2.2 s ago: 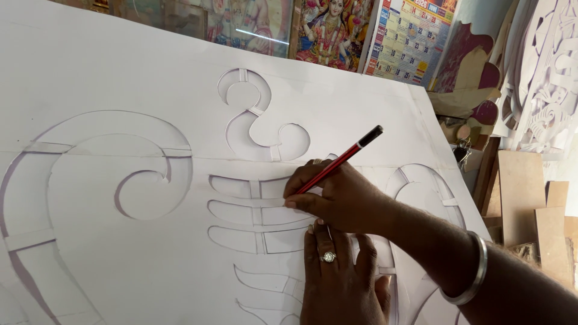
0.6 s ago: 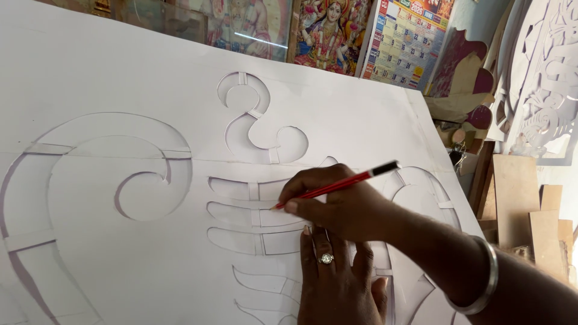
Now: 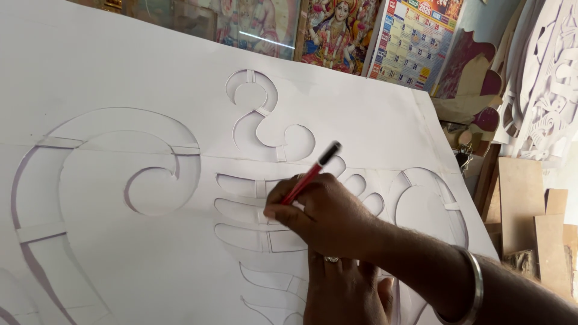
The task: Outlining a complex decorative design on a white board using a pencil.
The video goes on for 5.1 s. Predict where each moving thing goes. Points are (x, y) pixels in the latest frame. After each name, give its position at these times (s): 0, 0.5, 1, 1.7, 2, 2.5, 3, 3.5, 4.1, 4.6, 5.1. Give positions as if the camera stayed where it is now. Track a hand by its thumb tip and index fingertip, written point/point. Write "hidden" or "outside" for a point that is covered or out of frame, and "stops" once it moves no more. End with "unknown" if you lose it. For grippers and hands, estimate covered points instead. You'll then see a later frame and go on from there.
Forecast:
red pencil with black end: (305, 181) (321, 182) (407, 152) (397, 146) (389, 149) (414, 141) (422, 161) (410, 175) (405, 172) (420, 161) (401, 140)
right hand: (270, 212)/(273, 211) (279, 203)/(279, 199) (362, 168)/(354, 175) (358, 166)/(355, 174) (352, 168)/(349, 174) (374, 159)/(372, 168) (379, 175)/(376, 185) (363, 190)/(360, 199) (359, 186)/(356, 192) (377, 175)/(374, 183) (362, 159)/(362, 165)

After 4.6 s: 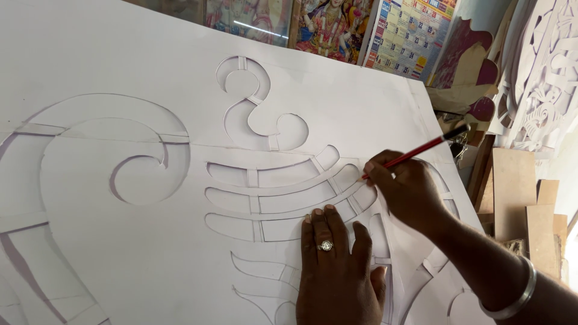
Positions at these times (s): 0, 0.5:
red pencil with black end: (415, 153) (396, 131)
right hand: (370, 166)/(368, 174) (356, 150)/(356, 156)

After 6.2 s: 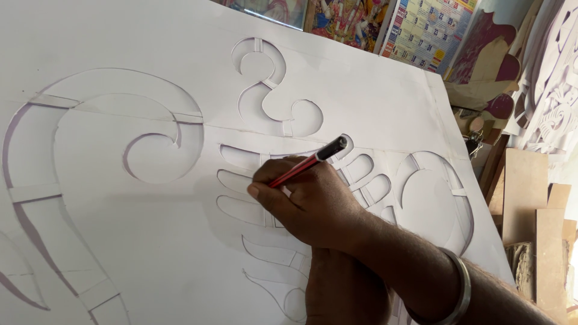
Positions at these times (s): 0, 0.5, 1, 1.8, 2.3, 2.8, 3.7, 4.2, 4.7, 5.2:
red pencil with black end: (299, 168) (276, 170) (411, 230) (414, 234) (405, 237) (395, 242) (303, 199) (288, 189) (321, 199) (336, 198)
right hand: (254, 191)/(259, 194) (225, 179)/(229, 179) (356, 186)/(340, 180) (379, 198)/(365, 190) (374, 200)/(363, 192) (370, 208)/(363, 190) (255, 208)/(251, 203) (246, 209)/(245, 210) (278, 221)/(277, 219) (298, 219)/(293, 224)

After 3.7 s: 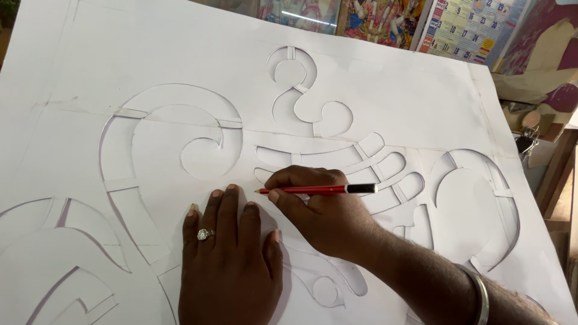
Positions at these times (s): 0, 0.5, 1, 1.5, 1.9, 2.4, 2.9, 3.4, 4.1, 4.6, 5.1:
red pencil with black end: (315, 190) (301, 181) (331, 190) (348, 190) (350, 182) (346, 165) (295, 158) (302, 150) (340, 156) (340, 158) (326, 172)
left hand: (273, 233)/(248, 202) (272, 235)/(249, 200) (273, 232)/(249, 203) (273, 234)/(249, 202) (273, 236)/(250, 202) (273, 236)/(250, 202) (276, 240)/(252, 201) (276, 240)/(253, 198) (290, 242)/(268, 194) (305, 222)/(279, 177) (309, 227)/(283, 172)
right hand: (271, 196)/(269, 192) (263, 196)/(263, 199) (290, 208)/(292, 207) (310, 208)/(308, 213) (309, 199)/(307, 203) (307, 186)/(307, 190) (262, 182)/(265, 189) (270, 170)/(270, 177) (300, 153)/(293, 156) (301, 155)/(292, 160) (284, 170)/(282, 167)

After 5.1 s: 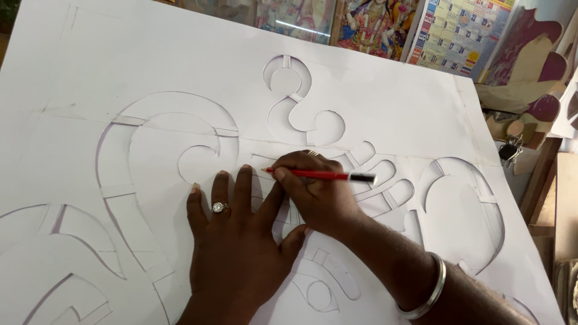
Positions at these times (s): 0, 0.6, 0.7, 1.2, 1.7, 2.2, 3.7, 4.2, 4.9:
red pencil with black end: (319, 174) (294, 124) (298, 125) (286, 121) (289, 134) (322, 136) (286, 111) (297, 112) (337, 119)
right hand: (278, 173)/(277, 170) (261, 141)/(262, 151) (265, 142)/(267, 154) (257, 139)/(260, 150) (262, 156)/(263, 159) (290, 158)/(293, 165) (257, 135)/(260, 142) (266, 133)/(270, 142) (304, 140)/(304, 151)

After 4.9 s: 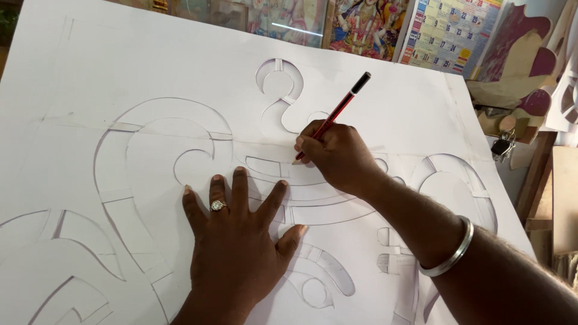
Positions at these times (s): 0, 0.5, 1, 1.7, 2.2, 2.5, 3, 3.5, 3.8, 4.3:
red pencil with black end: (331, 118) (346, 108) (369, 105) (317, 117) (320, 125) (327, 145) (361, 142) (393, 139) (382, 148) (374, 152)
right hand: (300, 140)/(300, 151) (320, 132)/(323, 143) (341, 127)/(344, 136) (290, 142)/(293, 150) (291, 148)/(294, 154) (294, 164)/(296, 169) (328, 161)/(327, 166) (357, 154)/(355, 162) (347, 161)/(345, 167) (338, 166)/(337, 168)

